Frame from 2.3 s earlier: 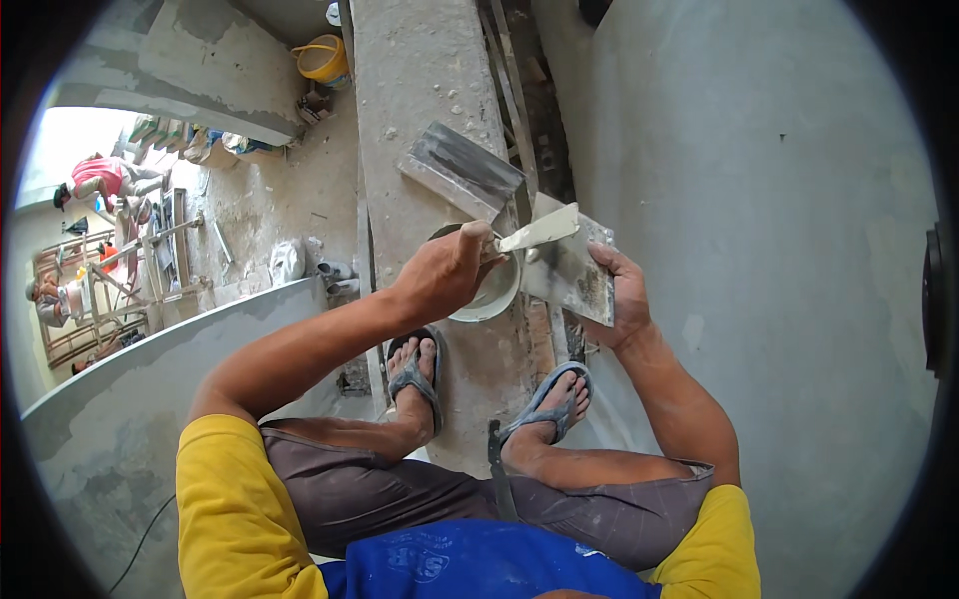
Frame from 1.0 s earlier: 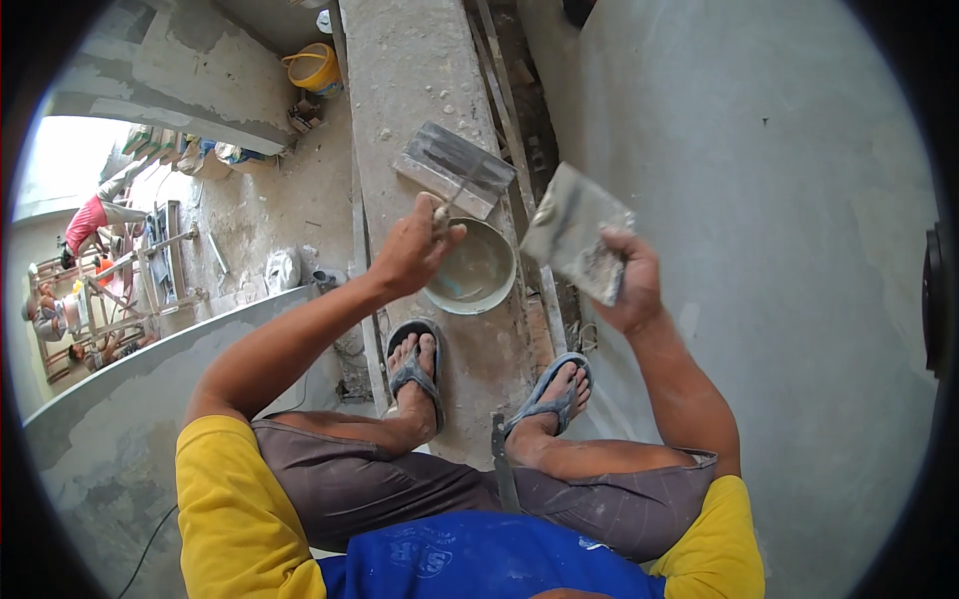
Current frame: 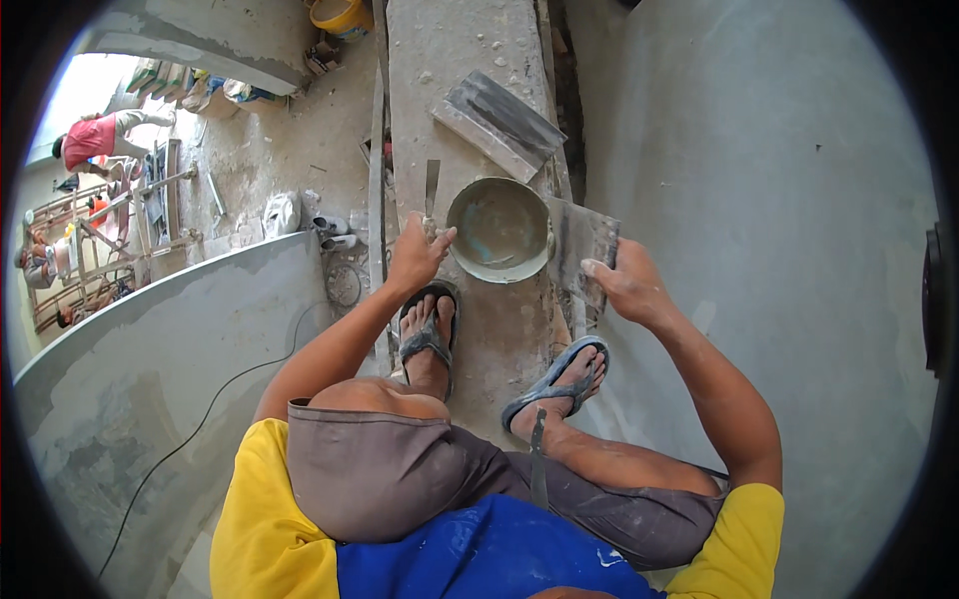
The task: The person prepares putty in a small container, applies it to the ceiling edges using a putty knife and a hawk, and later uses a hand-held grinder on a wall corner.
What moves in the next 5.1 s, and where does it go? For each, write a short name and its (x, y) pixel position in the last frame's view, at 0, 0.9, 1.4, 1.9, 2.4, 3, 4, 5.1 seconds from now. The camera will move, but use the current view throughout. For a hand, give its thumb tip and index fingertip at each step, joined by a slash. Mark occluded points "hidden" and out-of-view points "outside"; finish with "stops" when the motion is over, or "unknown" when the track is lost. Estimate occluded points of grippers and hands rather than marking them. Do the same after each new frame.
narrow putty knife: (432, 199) (403, 191) (402, 187) (411, 206) (416, 208) (417, 209) (391, 204) (388, 207)
small square metal scraper: (581, 258) (471, 223) (468, 270) (490, 268) (497, 270) (492, 265) (524, 229) (483, 254)
round light-blue putty container: (499, 231) (486, 244) (479, 247) (491, 254) (492, 258) (492, 260) (470, 234) (476, 213)
left hand: (453, 227)/(431, 227) (431, 206)/(430, 211) (431, 211)/(424, 217) (439, 229)/(428, 235) (443, 230)/(427, 231) (441, 224)/(424, 231) (431, 223)/(427, 227) (453, 236)/(438, 219)
right hand: (588, 260)/(587, 246) (474, 237)/(484, 222) (459, 274)/(460, 268) (475, 281)/(482, 278) (493, 270)/(500, 253) (487, 263)/(493, 259) (529, 240)/(525, 226) (472, 262)/(472, 246)

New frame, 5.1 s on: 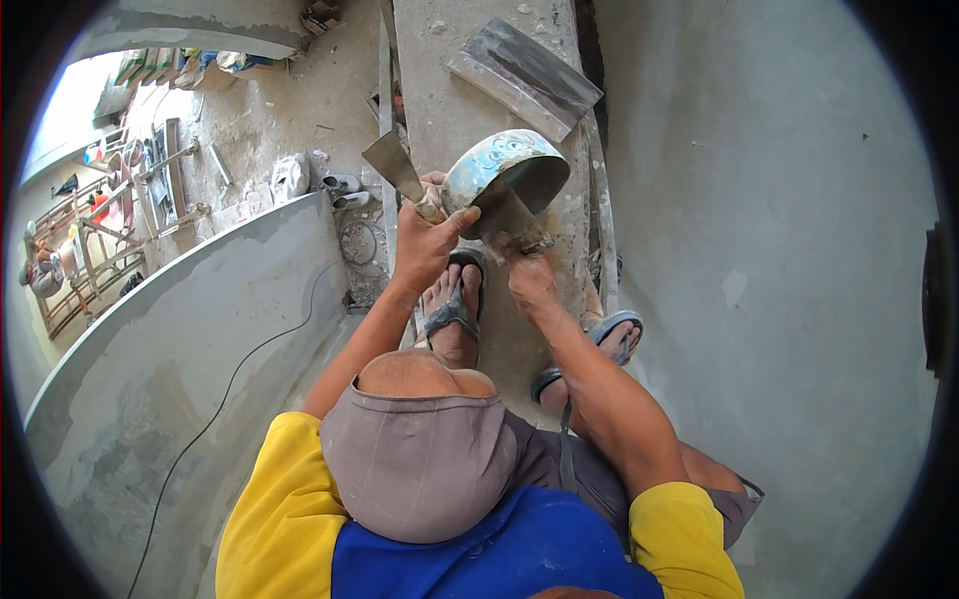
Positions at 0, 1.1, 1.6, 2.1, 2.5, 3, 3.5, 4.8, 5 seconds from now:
narrow putty knife: (405, 177) (407, 152) (387, 174) (388, 184) (382, 184) (391, 164) (403, 179) (469, 198) (451, 202)
small square metal scraper: (512, 222) (541, 195) (509, 189) (491, 207) (532, 190) (541, 178) (504, 212) (607, 179) (644, 219)
round light-blue putty container: (506, 181) (484, 179) (488, 165) (486, 170) (479, 160) (498, 165) (504, 171) (491, 186) (491, 186)
left hand: (480, 207)/(462, 187) (452, 194)/(434, 161) (455, 203)/(440, 166) (451, 208)/(431, 188) (437, 199)/(434, 180) (462, 200)/(448, 171) (471, 211)/(438, 196) (459, 211)/(432, 214) (440, 179)/(404, 193)
right hand: (501, 231)/(499, 213) (538, 208)/(536, 199) (533, 208)/(517, 173) (476, 212)/(473, 201) (532, 194)/(534, 192) (557, 189)/(552, 163) (498, 218)/(495, 201) (625, 189)/(610, 157) (662, 233)/(640, 195)

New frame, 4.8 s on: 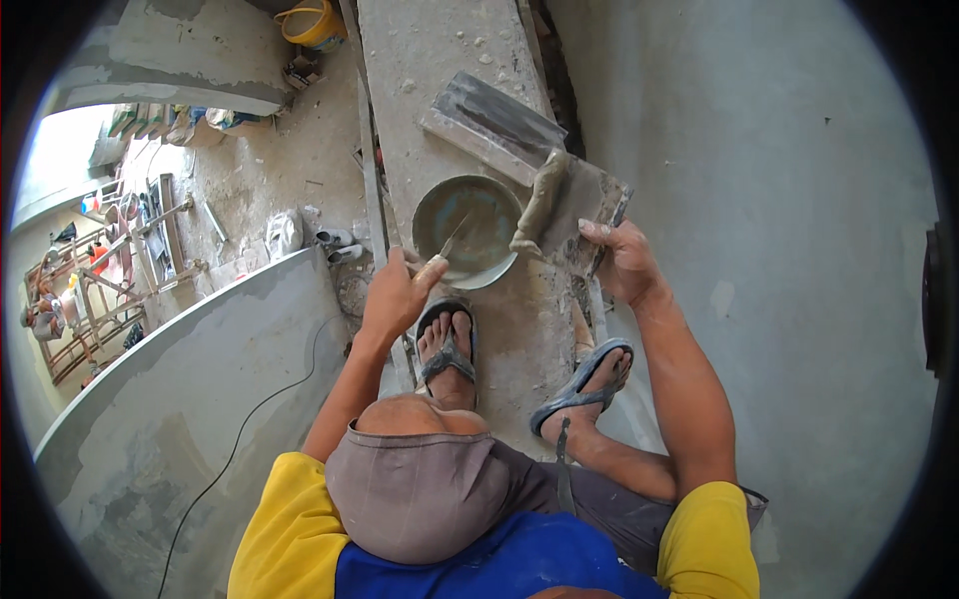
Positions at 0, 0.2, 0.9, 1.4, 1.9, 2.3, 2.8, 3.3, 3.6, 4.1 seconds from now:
small square metal scraper: (572, 214) (611, 248) (731, 366) (847, 477) hidden hidden hidden hidden hidden hidden
wide rectangular scraper with wooden grip: (493, 129) (493, 129) (481, 136) outside hidden hidden hidden hidden hidden hidden
left hand: (439, 261)/(414, 266) (418, 232)/(387, 248) (430, 118)/(419, 125) outside unknown
right hand: (590, 221)/(573, 192) (629, 258)/(605, 225) (738, 381)/(733, 337) (851, 489)/(854, 441) unknown

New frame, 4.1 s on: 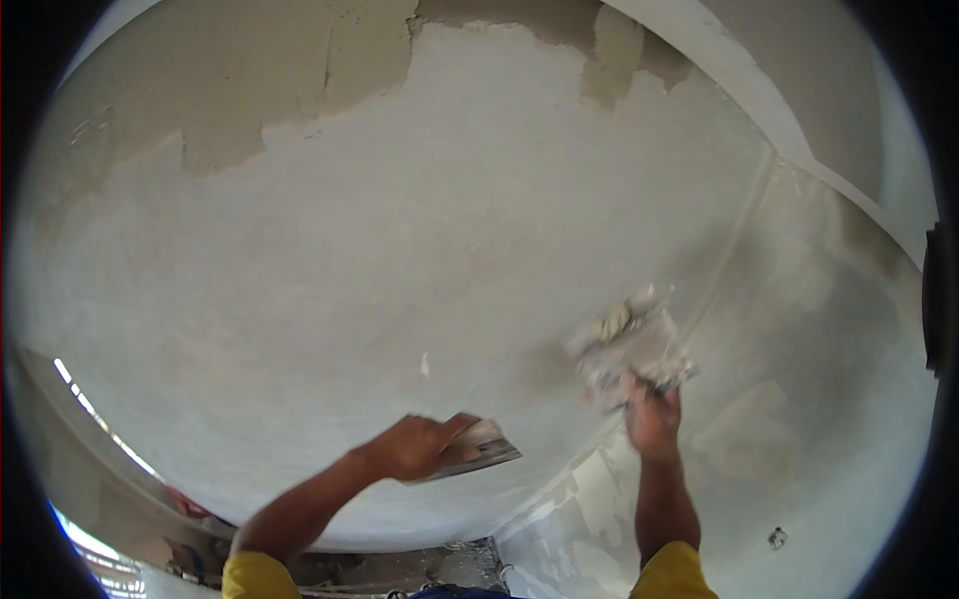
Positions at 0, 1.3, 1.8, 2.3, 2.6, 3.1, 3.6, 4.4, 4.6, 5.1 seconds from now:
small square metal scraper: (629, 352) (696, 78) (714, 147) (692, 53) (674, 134) (689, 62) (676, 71) (678, 322) (670, 363) (657, 349)
wide rectangular scraper with wooden grip: (468, 451) (507, 386) (505, 385) (502, 388) (505, 386) (504, 384) (505, 381) (543, 364) (548, 331) (546, 319)
left hand: (471, 452)/(472, 420) (549, 383)/(559, 348) (544, 384)/(556, 348) (543, 386)/(555, 349) (545, 384)/(556, 347) (543, 384)/(555, 347) (545, 382)/(553, 345) (511, 262)/(555, 254) (506, 244)/(544, 221) (502, 288)/(509, 235)
right hand: (630, 378)/(635, 343) (700, 122)/(694, 59) (719, 171)/(708, 106) (710, 92)/(698, 40) (699, 169)/(682, 106) (702, 107)/(696, 54) (692, 117)/(685, 52) (626, 367)/(617, 351) (661, 361)/(660, 343) (664, 350)/(658, 329)

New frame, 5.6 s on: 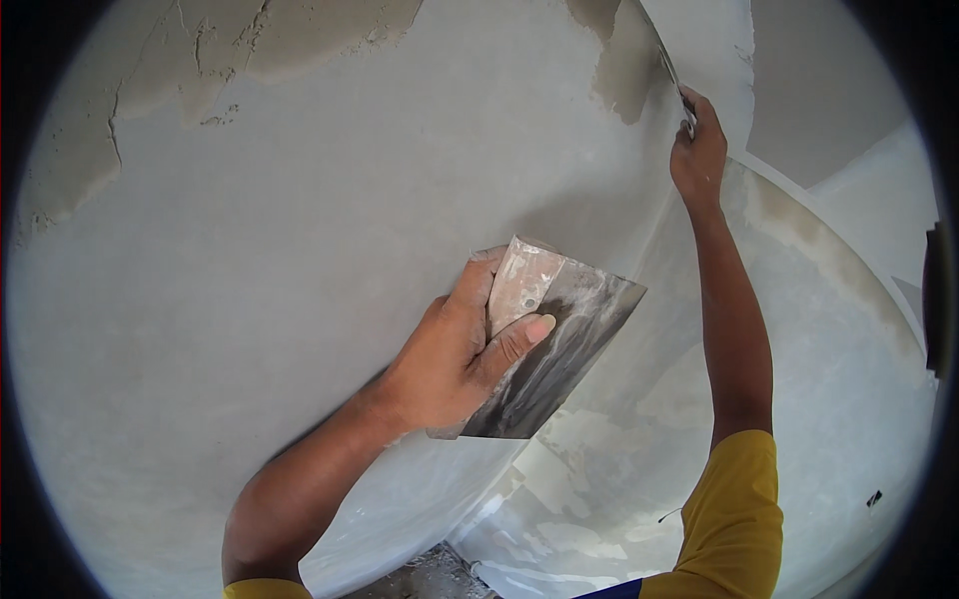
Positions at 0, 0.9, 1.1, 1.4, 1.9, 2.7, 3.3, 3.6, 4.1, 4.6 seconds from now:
small square metal scraper: (677, 90) (636, 145) (630, 195) (591, 365) (584, 380) outside (466, 123) (612, 98) (598, 66) (499, 278)
wide rectangular scraper with wooden grip: (536, 338) (538, 342) (539, 342) (481, 335) (462, 441) outside outside outside outside outside
left hand: (541, 321)/(520, 256) (545, 325)/(524, 258) (540, 320)/(513, 254) (472, 286)/(459, 244) (447, 395)/(402, 340) outside outside outside outside outside/(262, 593)
right hand: (692, 127)/(685, 85) (641, 171)/(647, 115) (646, 212)/(648, 162) (587, 360)/(587, 344) (575, 388)/(557, 380) (526, 24)/outside (499, 135)/(505, 86) (616, 124)/(634, 84) (610, 94)/(623, 55) (506, 302)/(503, 262)

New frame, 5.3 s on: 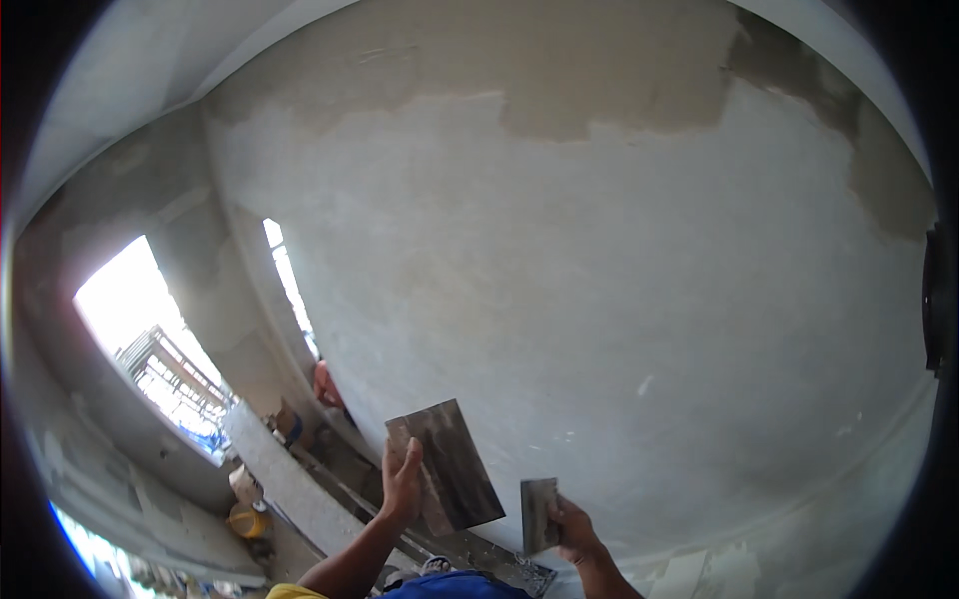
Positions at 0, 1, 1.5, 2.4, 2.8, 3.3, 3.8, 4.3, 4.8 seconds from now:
small square metal scraper: (539, 515) (501, 506) (507, 524) (452, 549) (385, 557) (308, 537) (326, 567) outside outside
wide rectangular scraper with wooden grip: (445, 466) (445, 525) (423, 516) (406, 546) (304, 573) outside outside outside outside
left hand: (415, 438)/(415, 427) (418, 506)/(442, 508) (388, 496)/(390, 491) (368, 530)/(393, 527) (273, 574)/(265, 572) (300, 597)/(290, 590) outside outside outside
right hand: (546, 498)/(536, 487) (508, 508)/(499, 500) (509, 503)/(487, 502) (450, 534)/(432, 525) (411, 554)/(384, 546) (329, 541)/(313, 528) (327, 563)/(326, 566) outside/(280, 597) outside

